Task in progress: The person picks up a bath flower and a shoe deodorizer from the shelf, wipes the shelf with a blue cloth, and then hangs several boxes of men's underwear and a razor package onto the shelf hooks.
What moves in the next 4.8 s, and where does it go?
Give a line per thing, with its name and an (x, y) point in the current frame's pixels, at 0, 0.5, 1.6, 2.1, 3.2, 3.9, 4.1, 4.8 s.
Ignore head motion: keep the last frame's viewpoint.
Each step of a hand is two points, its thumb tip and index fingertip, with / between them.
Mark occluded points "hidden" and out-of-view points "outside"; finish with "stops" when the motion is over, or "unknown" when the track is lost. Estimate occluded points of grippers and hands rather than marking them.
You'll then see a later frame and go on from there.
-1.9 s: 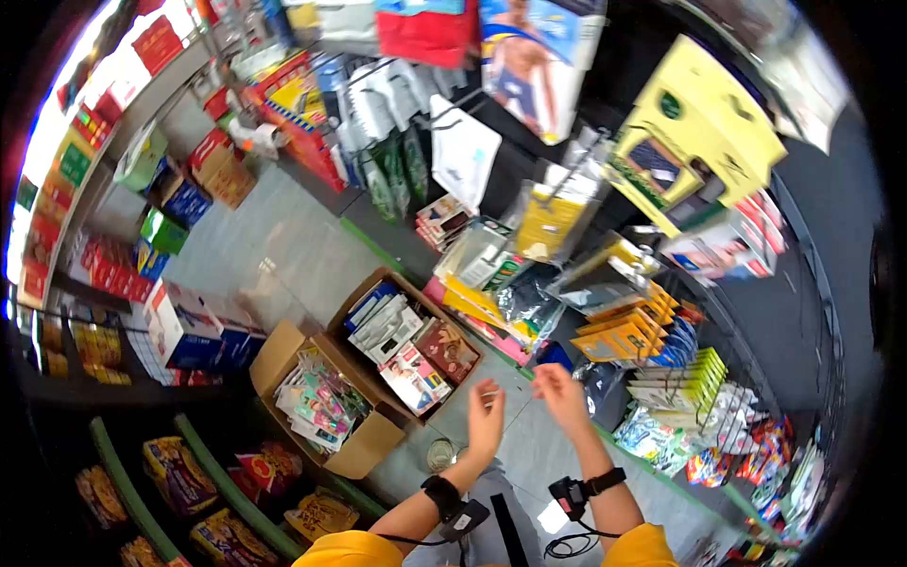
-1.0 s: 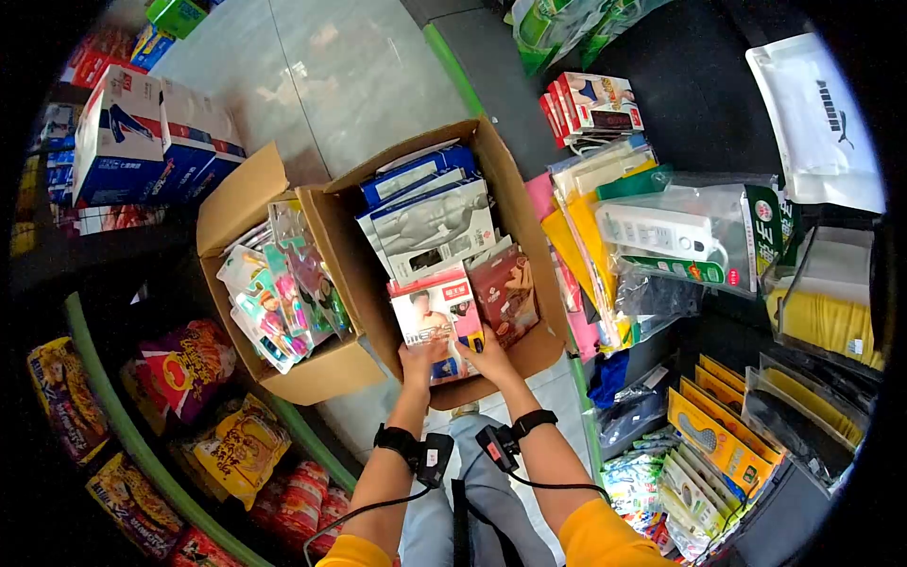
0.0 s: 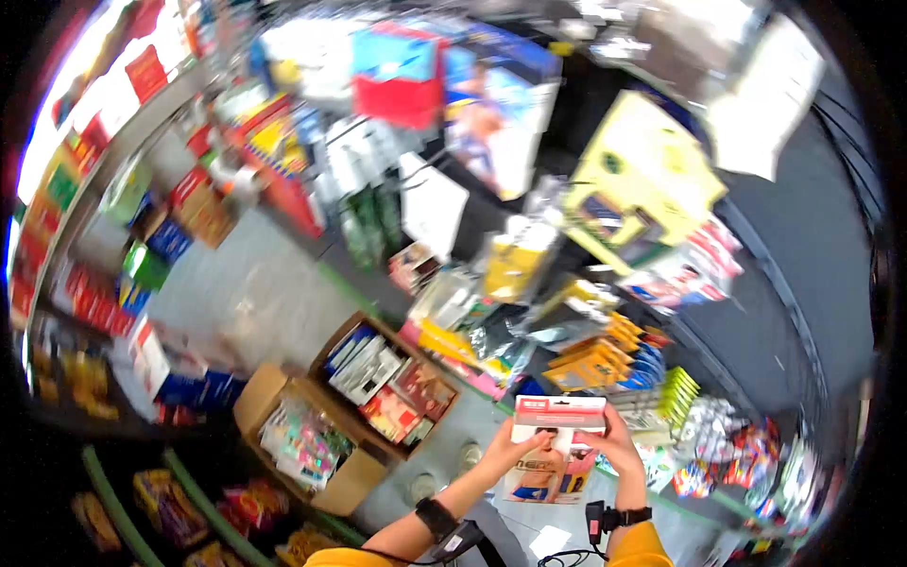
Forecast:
white and pink underwear box: (553, 451) (654, 363) (649, 285) stops
blue and white underwear box: (370, 373) (370, 373) (370, 373) (370, 373) (355, 382) (366, 398) (369, 402) (517, 452)
left hand: (537, 433)/(528, 416) (662, 340)/(649, 288) (669, 265)/(657, 226) (637, 352)/(629, 314) (339, 393)/(321, 382) (352, 404)/(340, 403) (352, 407)/(347, 409) (523, 443)/(513, 418)
right hand: (569, 427)/(580, 391) (695, 348)/(710, 325) (690, 279)/(706, 264) (697, 343)/(694, 340) (376, 400)/(380, 395) (371, 392)/(376, 392) (378, 390)/(386, 391) (557, 465)/(560, 434)

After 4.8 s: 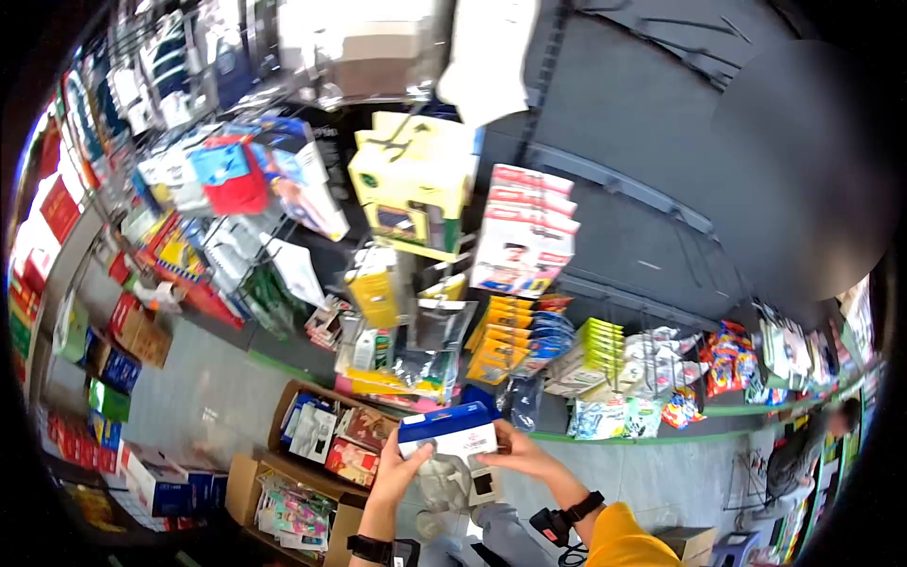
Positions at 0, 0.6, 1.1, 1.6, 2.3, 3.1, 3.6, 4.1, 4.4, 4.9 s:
blue and white underwear box: (452, 454) (622, 335) (616, 301) (607, 265) (611, 236) hidden hidden hidden hidden (609, 217)
blue and white underwear box: (313, 431) (313, 431) (313, 431) (313, 431) (313, 431) (313, 431) (313, 432) (323, 431) (354, 441) (484, 450)
left hand: (430, 442)/(419, 421) (629, 311)/(599, 282) (621, 270)/(596, 249) (610, 262)/(586, 226) (612, 253)/(580, 224) (301, 439)/(287, 445) (305, 445)/(285, 443) (311, 444)/(301, 445) (330, 462)/(334, 461) (465, 436)/(448, 423)
right hand: (478, 457)/(476, 427) (648, 322)/(657, 299) (640, 285)/(647, 268) (632, 254)/(636, 239) (630, 231)/(634, 219) (331, 439)/(333, 424) (323, 447)/(330, 440) (332, 438)/(342, 431) (351, 411)/(356, 404) (498, 419)/(501, 401)

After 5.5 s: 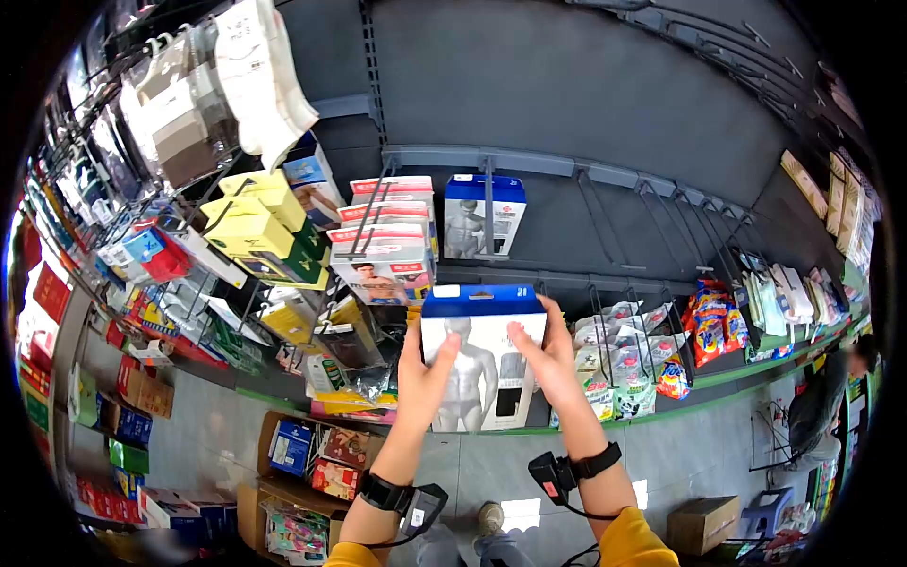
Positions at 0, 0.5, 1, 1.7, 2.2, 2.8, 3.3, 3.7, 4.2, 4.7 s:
blue and white underwear box: (482, 357) (482, 309) (485, 261) (491, 243) stops
blue and white underwear box: (291, 447) (291, 447) (291, 447) (291, 447) (291, 447) (293, 452) (293, 451) (341, 469) (425, 465) (500, 394)
left hand: (456, 333)/(438, 312) (463, 275)/(447, 260) (467, 231)/(447, 218) (447, 400)/(426, 388) (292, 471)/(287, 473) (280, 465)/(277, 475) (292, 462)/(284, 464) (332, 495)/(318, 490) (371, 465)/(364, 453) (475, 372)/(457, 347)
right hand: (511, 322)/(524, 295) (512, 268)/(522, 252) (506, 229)/(518, 214) (465, 390)/(465, 394) (305, 473)/(305, 467) (289, 467)/(291, 462) (297, 463)/(302, 458) (319, 451)/(338, 453) (438, 466)/(441, 435) (535, 363)/(541, 332)

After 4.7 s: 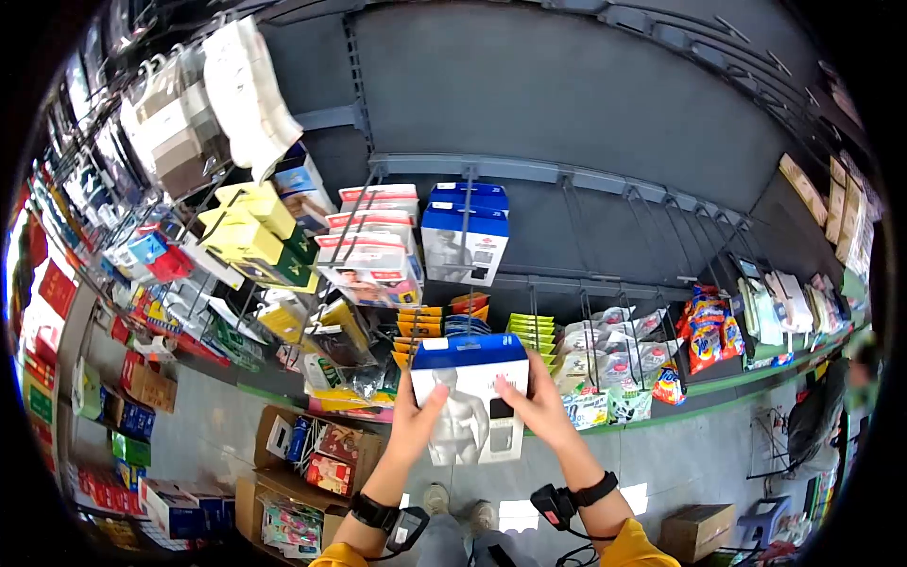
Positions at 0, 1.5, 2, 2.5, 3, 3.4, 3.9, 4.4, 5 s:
blue and white underwear box: (471, 398) (455, 263) (459, 254) stops
blue and white underwear box: (299, 439) (299, 439) (299, 439) (299, 439) (299, 439) (295, 447) (289, 447) (330, 454) (447, 444)
left hand: (438, 377)/(425, 352) (439, 240)/(420, 224) (451, 395)/(431, 380) (306, 467)/(306, 471) (289, 466)/(294, 469) (288, 458)/(293, 463) (293, 462)/(298, 464) (323, 492)/(330, 488) (407, 445)/(430, 436)
right hand: (496, 371)/(506, 340) (481, 245)/(493, 234) (463, 390)/(462, 387) (328, 469)/(329, 463) (293, 451)/(296, 448) (308, 457)/(309, 454) (302, 454)/(305, 448) (339, 437)/(333, 422) (458, 430)/(456, 387)

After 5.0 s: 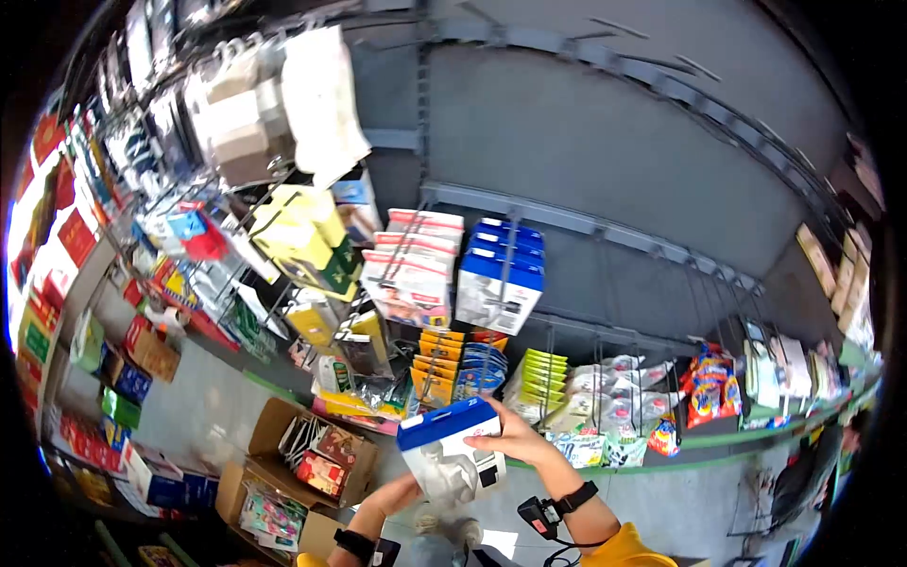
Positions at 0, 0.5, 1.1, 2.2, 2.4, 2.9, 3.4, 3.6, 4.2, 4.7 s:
blue and white underwear box: (452, 452) (477, 430) (469, 349) (480, 304) (480, 314) stops
left hand: (416, 448)/(437, 444) (452, 394)/(447, 380) (459, 312)/(442, 284) (464, 290)/(451, 267) (465, 338)/(440, 315) (347, 448)/(376, 437) (330, 492)/(334, 496) (322, 486)/(324, 492) (330, 479)/(331, 489) (325, 493)/(326, 495)
right hand: (469, 437)/(471, 400) (515, 420)/(533, 381) (501, 327)/(526, 300) (506, 307)/(528, 282) (523, 332)/(546, 306) (393, 473)/(389, 459) (342, 482)/(346, 479) (327, 472)/(330, 470) (326, 469)/(328, 468) (339, 466)/(343, 456)

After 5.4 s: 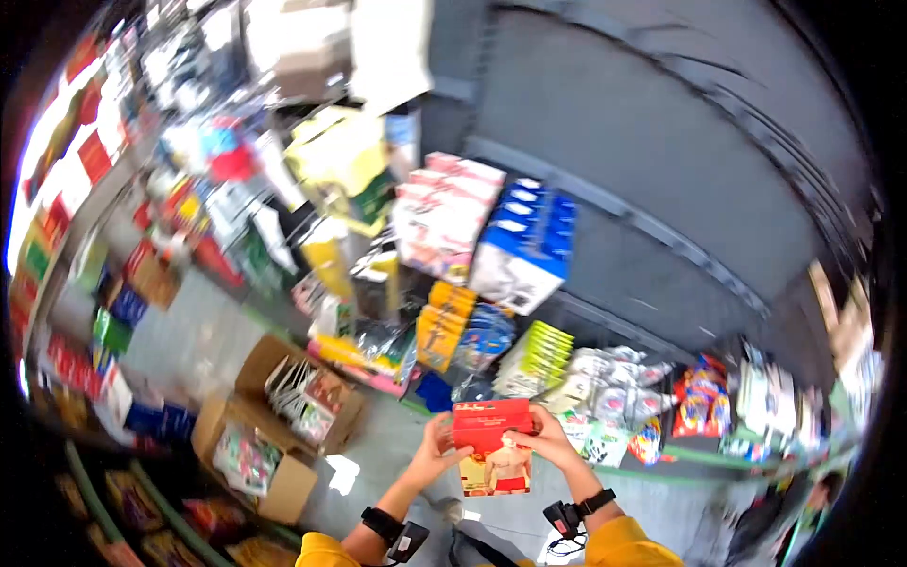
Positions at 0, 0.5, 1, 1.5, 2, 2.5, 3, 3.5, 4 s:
red underwear box: (493, 448) (594, 361) (607, 323) (606, 294) (610, 275) (616, 329) (555, 419) (454, 318) (434, 291)
left hand: (469, 448)/(454, 415) (578, 346)/(579, 307) (599, 299)/(597, 267) (599, 273)/(599, 243) (601, 256)/(601, 230) unknown
right hand: (510, 432)/(518, 411) (624, 356)/(640, 330) (636, 311)/(647, 294) (630, 288)/(645, 274) (634, 266)/(646, 254) (638, 330)/(654, 304) (584, 412)/(599, 381) (476, 318)/(498, 288) (453, 298)/(483, 273)

